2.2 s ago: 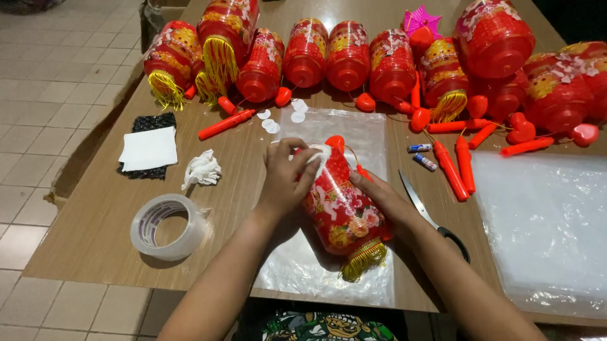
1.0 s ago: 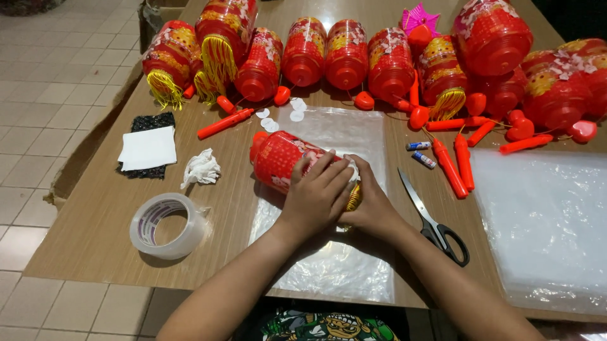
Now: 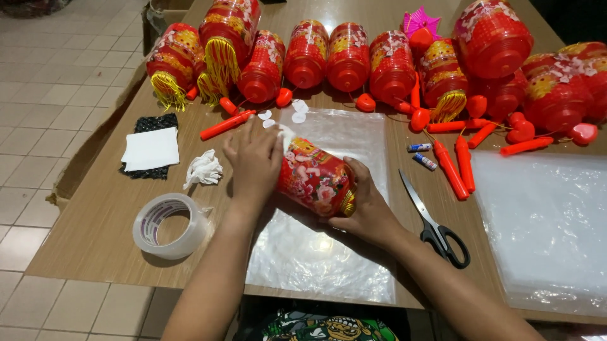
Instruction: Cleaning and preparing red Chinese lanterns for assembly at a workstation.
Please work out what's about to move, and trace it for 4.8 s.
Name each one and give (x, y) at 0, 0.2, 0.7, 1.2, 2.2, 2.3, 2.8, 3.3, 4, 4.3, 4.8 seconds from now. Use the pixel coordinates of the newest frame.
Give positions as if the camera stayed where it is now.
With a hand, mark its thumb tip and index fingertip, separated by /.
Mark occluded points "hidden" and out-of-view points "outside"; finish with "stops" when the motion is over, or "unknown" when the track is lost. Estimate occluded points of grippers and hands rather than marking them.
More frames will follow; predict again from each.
red lantern with gold tassel: (309, 176) (312, 178) (307, 178) (305, 162) (312, 173) (312, 173) (301, 160) (315, 173) (304, 181) (306, 173) (313, 175)
white wiping tissue: (286, 137) (295, 142) (288, 138) (348, 175) (291, 137) (289, 137) (349, 176) (301, 146) (276, 136) (323, 162) (295, 140)
left hand: (282, 139)/(283, 136) (290, 146)/(292, 142) (283, 139)/(285, 137) (345, 177)/(349, 168) (288, 141)/(291, 134) (283, 139)/(286, 132) (341, 183)/(347, 171) (296, 151)/(298, 142) (271, 139)/(272, 139) (317, 163)/(322, 158) (288, 144)/(291, 136)
right hand: (328, 222)/(347, 157) (326, 221)/(346, 160) (319, 230)/(343, 160) (330, 218)/(354, 155) (323, 222)/(346, 160) (317, 227)/(348, 157) (326, 220)/(347, 158) (322, 220)/(350, 156) (315, 232)/(333, 169) (320, 226)/(342, 161) (321, 225)/(342, 163)

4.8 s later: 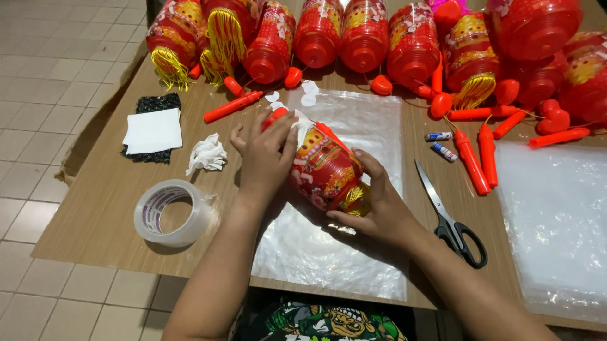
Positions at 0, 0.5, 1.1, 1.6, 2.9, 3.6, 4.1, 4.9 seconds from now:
red lantern with gold tassel: (321, 166) (307, 154) (310, 159) (319, 166) (315, 153) (313, 153) (320, 167) (321, 168)
white wiping tissue: (303, 126) (357, 172) (342, 156) (301, 127) (354, 160) (356, 163) (294, 124) (294, 125)
left hand: (295, 130)/(299, 122) (352, 174)/(360, 160) (339, 157)/(341, 151) (297, 132)/(298, 125) (344, 167)/(351, 156) (350, 168)/(354, 161) (287, 125)/(290, 121) (290, 128)/(289, 130)
right hand: (328, 219)/(353, 153) (335, 215)/(357, 151) (342, 218)/(355, 153) (330, 223)/(354, 154) (337, 216)/(365, 147) (337, 221)/(360, 149) (340, 217)/(360, 148) (342, 216)/(346, 153)

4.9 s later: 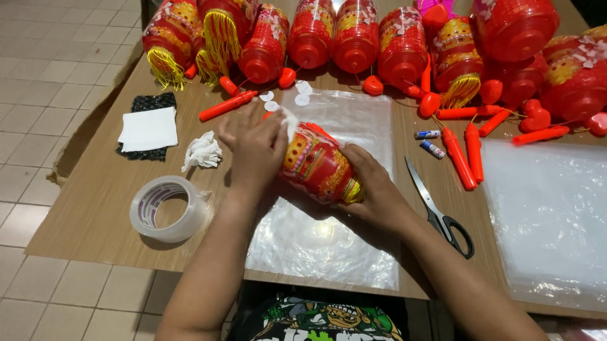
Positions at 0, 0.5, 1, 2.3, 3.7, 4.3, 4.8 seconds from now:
red lantern with gold tassel: (315, 163) (311, 162) (301, 157) (311, 164) (302, 154) (316, 163) (315, 164)
white wiping tissue: (288, 122) (288, 121) (337, 155) (283, 117) (347, 158) (320, 136) (309, 130)
left hand: (285, 125)/(283, 127) (281, 123)/(283, 119) (330, 157)/(335, 151) (274, 121)/(276, 115) (341, 159)/(345, 152) (313, 141)/(316, 135) (302, 133)/(305, 128)

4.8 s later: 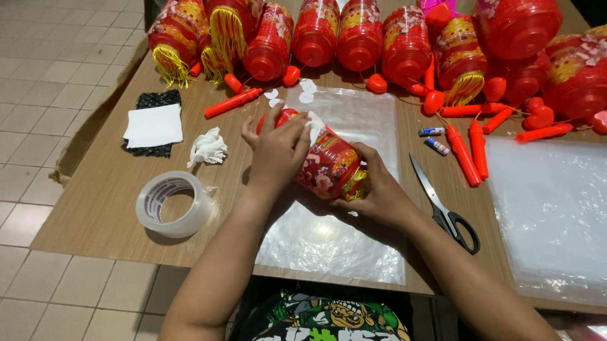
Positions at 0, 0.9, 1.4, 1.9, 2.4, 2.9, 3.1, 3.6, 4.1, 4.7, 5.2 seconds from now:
red lantern with gold tassel: (321, 159) (320, 158) (311, 149) (318, 160) (313, 150) (312, 149) (315, 151) (316, 155) (311, 159) (317, 155) (315, 148)
white wiping tissue: (315, 126) (316, 126) (349, 151) (293, 115) (334, 139) (335, 139) (329, 136) (325, 134) (285, 112) (323, 135) (340, 143)
left hand: (308, 129)/(310, 124) (309, 129)/(312, 123) (344, 153)/(349, 145) (288, 118)/(290, 114) (332, 147)/(332, 137) (337, 148)/(332, 145) (328, 142)/(325, 140) (325, 140)/(323, 137) (281, 118)/(279, 116) (325, 141)/(322, 139) (339, 153)/(337, 146)
right hand: (333, 207)/(351, 141) (333, 207)/(350, 145) (334, 206)/(352, 145) (339, 205)/(346, 145) (347, 206)/(350, 146) (343, 203)/(347, 144) (344, 205)/(348, 145) (343, 207)/(343, 150) (337, 209)/(337, 156) (341, 209)/(345, 149) (340, 206)/(352, 145)

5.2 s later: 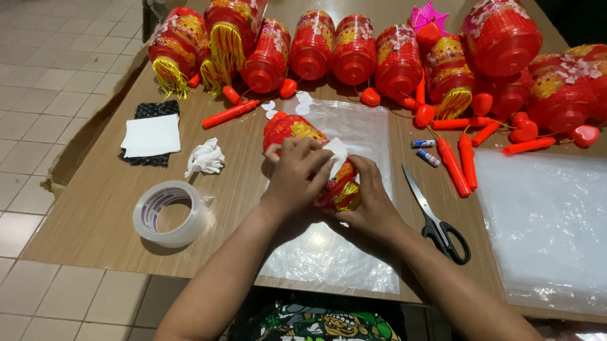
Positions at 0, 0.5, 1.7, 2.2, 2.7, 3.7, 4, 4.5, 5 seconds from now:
red lantern with gold tassel: (311, 159) (316, 168) (311, 156) (312, 144) (316, 120) (316, 133) (318, 143) (325, 155) (335, 175)
white wiping tissue: (336, 154) (305, 133) (337, 150) (316, 121) (299, 112) (304, 122) (303, 128) (308, 135) (313, 144)
left hand: (334, 165)/(333, 157) (300, 139)/(299, 135) (332, 162)/(333, 156) (309, 120)/(308, 120) (289, 120)/(292, 114) (303, 131)/(301, 121) (302, 133)/(301, 130) (303, 137)/(306, 136) (306, 142)/(308, 139)
right hand: (335, 215)/(347, 156) (336, 217)/(342, 160) (336, 212)/(348, 156) (332, 199)/(338, 137) (337, 151)/(356, 110) (363, 122)/(351, 121) (368, 123)/(346, 131) (371, 127)/(352, 135) (367, 126)/(351, 135)

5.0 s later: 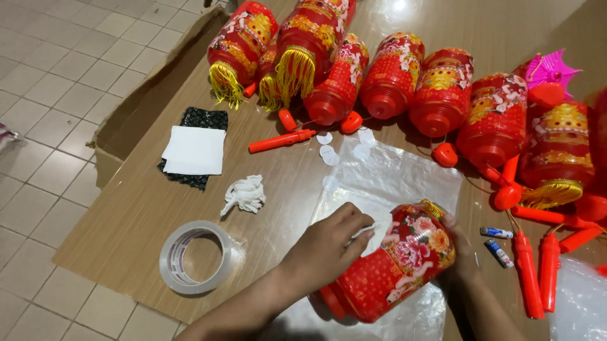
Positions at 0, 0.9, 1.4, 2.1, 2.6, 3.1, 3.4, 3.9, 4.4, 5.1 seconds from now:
white wiping tissue: (376, 234) (327, 195) (321, 197) stops
red lantern with gold tassel: (313, 30) (313, 30) (313, 30) outside outside (269, 49) (269, 51) (265, 47) (261, 40) (218, 22)
red lantern with gold tassel: (241, 45) (241, 45) (241, 45) outside outside outside outside stops
red lantern with gold tassel: (338, 81) (338, 81) (338, 81) (338, 81) (338, 81) (332, 68) (339, 79) (338, 52) stops
red lantern with gold tassel: (393, 75) (393, 75) (393, 75) (393, 75) (393, 75) (393, 75) (393, 75) (399, 60) (397, 64) (396, 56)
left hand: (370, 236)/(372, 226) (326, 214)/(322, 201) (243, 111)/(244, 86) outside outside/(214, 1) outside/(236, 6) outside outside outside outside
right hand: (443, 215)/(416, 207) (426, 199)/(413, 193) (381, 29)/(379, 31) outside outside outside (322, 61)/(357, 41) (362, 42)/(384, 26) (375, 79)/(395, 49) (423, 69)/(450, 59)

